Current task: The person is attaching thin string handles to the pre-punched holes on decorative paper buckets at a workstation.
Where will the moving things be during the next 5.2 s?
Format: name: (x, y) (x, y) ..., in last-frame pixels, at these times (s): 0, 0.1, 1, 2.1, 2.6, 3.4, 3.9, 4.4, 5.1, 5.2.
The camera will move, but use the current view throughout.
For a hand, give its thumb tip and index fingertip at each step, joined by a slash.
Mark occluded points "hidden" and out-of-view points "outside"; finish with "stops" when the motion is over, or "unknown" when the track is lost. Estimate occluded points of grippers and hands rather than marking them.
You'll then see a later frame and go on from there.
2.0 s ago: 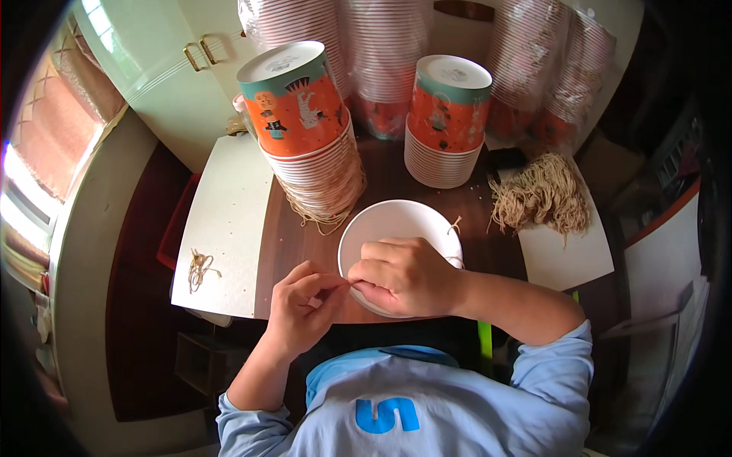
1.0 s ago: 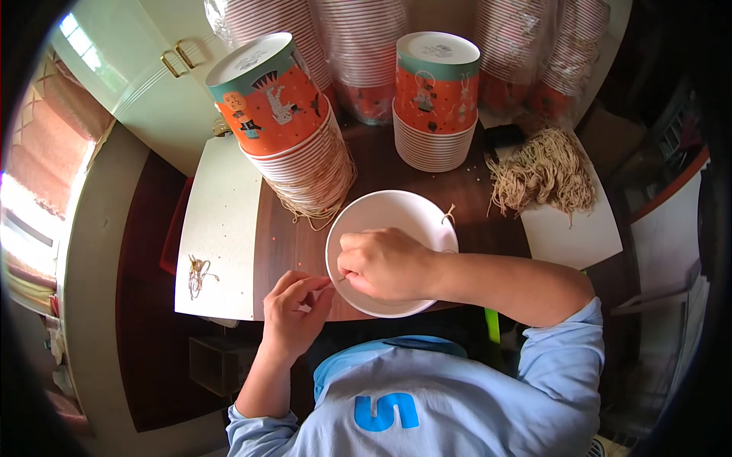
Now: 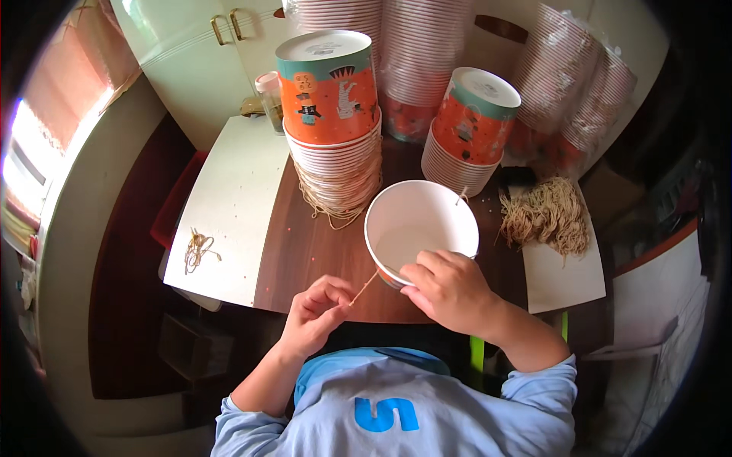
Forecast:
orange and teal paper bucket: (421, 234) (422, 230) (421, 232) (411, 233) (380, 231) (377, 233) (374, 233) (364, 231) (371, 240) (375, 239)
thin tan string: (365, 287) (370, 288) (388, 280) (384, 284) (372, 283) (375, 262) (371, 282) (366, 272) (368, 257) (379, 256)
left hand: (347, 307)/(348, 310) (354, 303)/(356, 305) (384, 292)/(390, 289) (380, 301)/(377, 294) (371, 303)/(368, 298) (367, 306)/(368, 298) (366, 309)/(364, 302) (362, 302)/(363, 304) (359, 321)/(358, 319) (351, 320)/(349, 320)
right hand: (410, 294)/(409, 276) (414, 285)/(418, 276) (397, 271)/(394, 260) (401, 297)/(399, 288) (386, 298)/(376, 291) (384, 298)/(375, 294) (382, 295)/(371, 291) (387, 286)/(391, 281) (373, 312)/(374, 303) (377, 305)/(379, 298)

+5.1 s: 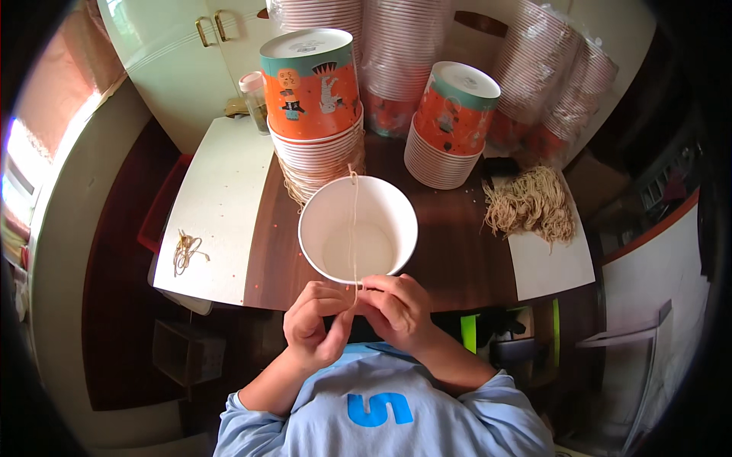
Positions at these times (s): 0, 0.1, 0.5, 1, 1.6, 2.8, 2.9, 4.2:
orange and teal paper bucket: (357, 230) (360, 227) (357, 225) (357, 215) (260, 18) (311, 81) stops
orange and teal paper bucket: (456, 109) (456, 109) (456, 109) (456, 109) (456, 109) (455, 99) (456, 98) (388, 231)
thin tan string: (355, 246) (365, 244) (354, 240) (347, 269) hidden hidden hidden hidden
left hand: (349, 309)/(347, 306) (341, 307)/(339, 307) (300, 274)/(304, 284) (277, 272)/(298, 259) (254, 85)/(198, 35) (323, 218)/(303, 190) (323, 218)/(304, 190) (360, 283)/(351, 267)
right hand: (362, 300)/(362, 291) (366, 294)/(367, 286) (372, 272)/(374, 257) (414, 201)/(415, 180) (334, 35)/outside (466, 91)/(477, 80) (469, 88)/(480, 77) (485, 228)/(483, 225)

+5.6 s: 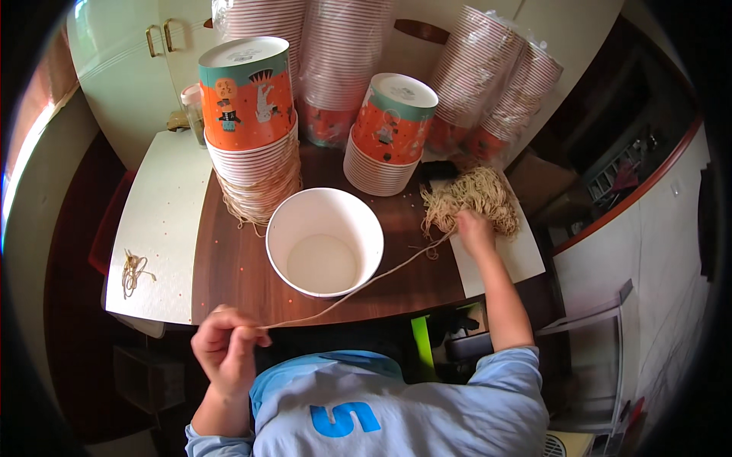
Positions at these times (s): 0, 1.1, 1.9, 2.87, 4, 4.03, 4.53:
thin tan string: (361, 287) (327, 317) (331, 316) (296, 251) (280, 228) stops
left hand: (252, 322)/(254, 326) (309, 322)/(324, 329) (324, 338)/(328, 336) (273, 265)/(281, 250) (264, 237)/(270, 222) stops
right hand: (455, 225)/(455, 221) (340, 326)/(334, 321) (346, 334)/(338, 329) (303, 257)/(307, 253) (287, 225)/(292, 230) stops

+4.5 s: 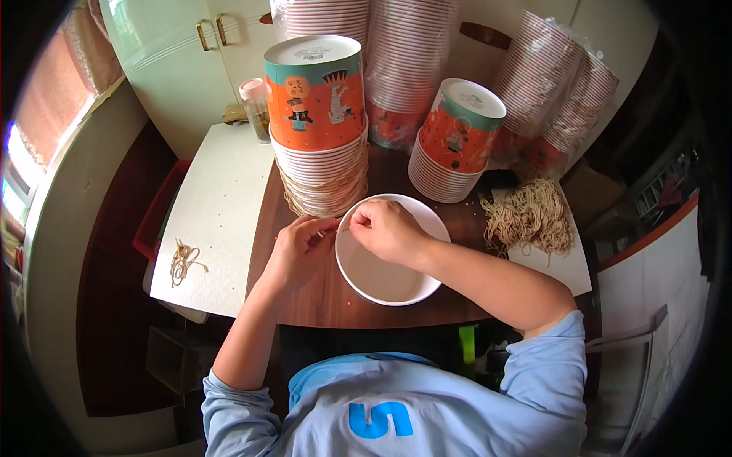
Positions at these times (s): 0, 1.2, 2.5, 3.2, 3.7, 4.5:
orange and teal paper bucket: (392, 250) (390, 253) (376, 242) (370, 242) (359, 241) (357, 241)
thin tan string: (347, 230) (347, 291) (374, 299) (366, 302) stops
left hand: (328, 237)/(336, 222) (329, 296)/(338, 301) (356, 325)/(368, 299) (363, 313)/(367, 309) (357, 314)/(359, 313) (358, 315)/(353, 311)
right hand: (355, 228)/(360, 232) (355, 343)/(349, 340) (367, 323)/(366, 316) (379, 304)/(380, 298) (365, 310)/(353, 301) (374, 317)/(377, 303)

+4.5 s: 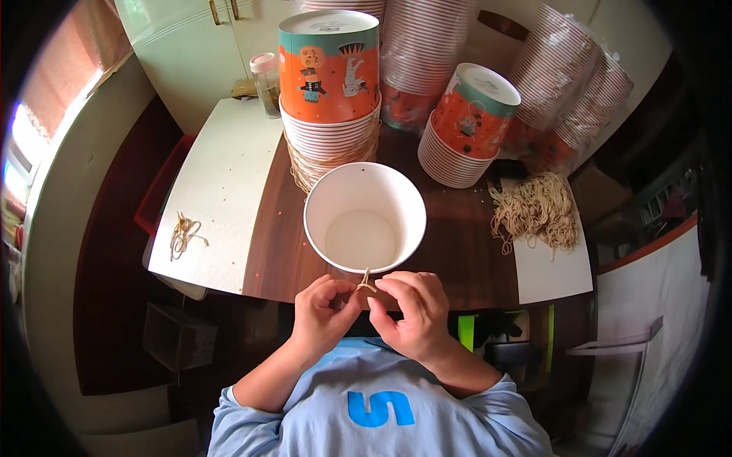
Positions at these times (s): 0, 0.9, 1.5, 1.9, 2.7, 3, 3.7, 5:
thin tan string: (366, 283) (359, 282) (365, 280) (365, 277) (361, 281) (361, 279) (362, 277) (377, 305)
left hand: (361, 295)/(356, 291) (358, 293)/(359, 292) (359, 294)/(356, 289) (359, 295)/(359, 283) (349, 293)/(350, 288) (347, 289)/(350, 285) (347, 287)/(352, 286) (348, 348)/(356, 344)
right hand: (378, 298)/(382, 283) (368, 293)/(361, 283) (375, 282)/(364, 278) (374, 284)/(365, 277) (377, 278)/(368, 275) (373, 279)/(370, 273) (368, 278)/(370, 274) (401, 267)/(401, 262)

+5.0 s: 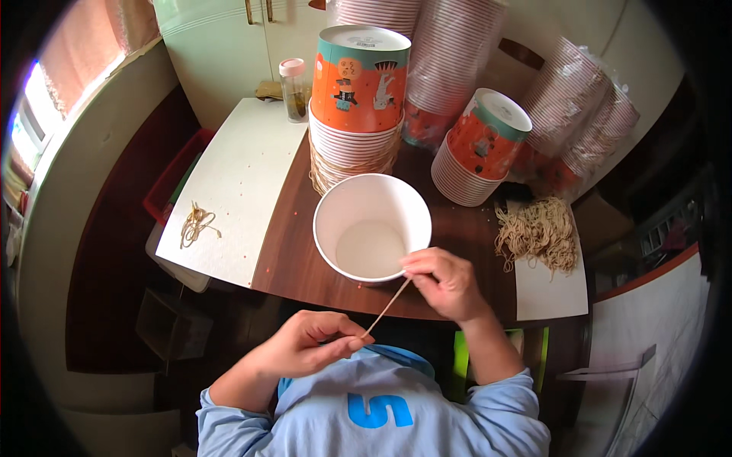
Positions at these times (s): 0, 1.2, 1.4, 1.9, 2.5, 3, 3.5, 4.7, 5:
orange and teal paper bucket: (372, 228) (407, 230) (407, 230) (407, 230) (407, 230) (407, 230) (407, 230) (421, 263) (421, 262)
thin tan string: (388, 306) (394, 317) (390, 332) (431, 290) (422, 289) (426, 289) (449, 268) (380, 236) (380, 237)
left hand: (358, 344)/(365, 341) (341, 336)/(350, 339) (346, 334)/(350, 340) (352, 309)/(364, 319) (360, 313)/(365, 324) (360, 327)/(358, 326) (368, 283)/(368, 277) (362, 239)/(370, 237) (363, 239)/(371, 236)
right hand: (412, 273)/(413, 267) (408, 309)/(410, 305) (400, 344)/(395, 318) (369, 318)/(367, 310) (373, 321)/(373, 314) (376, 323)/(375, 318) (391, 295)/(395, 291) (387, 237)/(391, 239) (388, 237)/(393, 242)

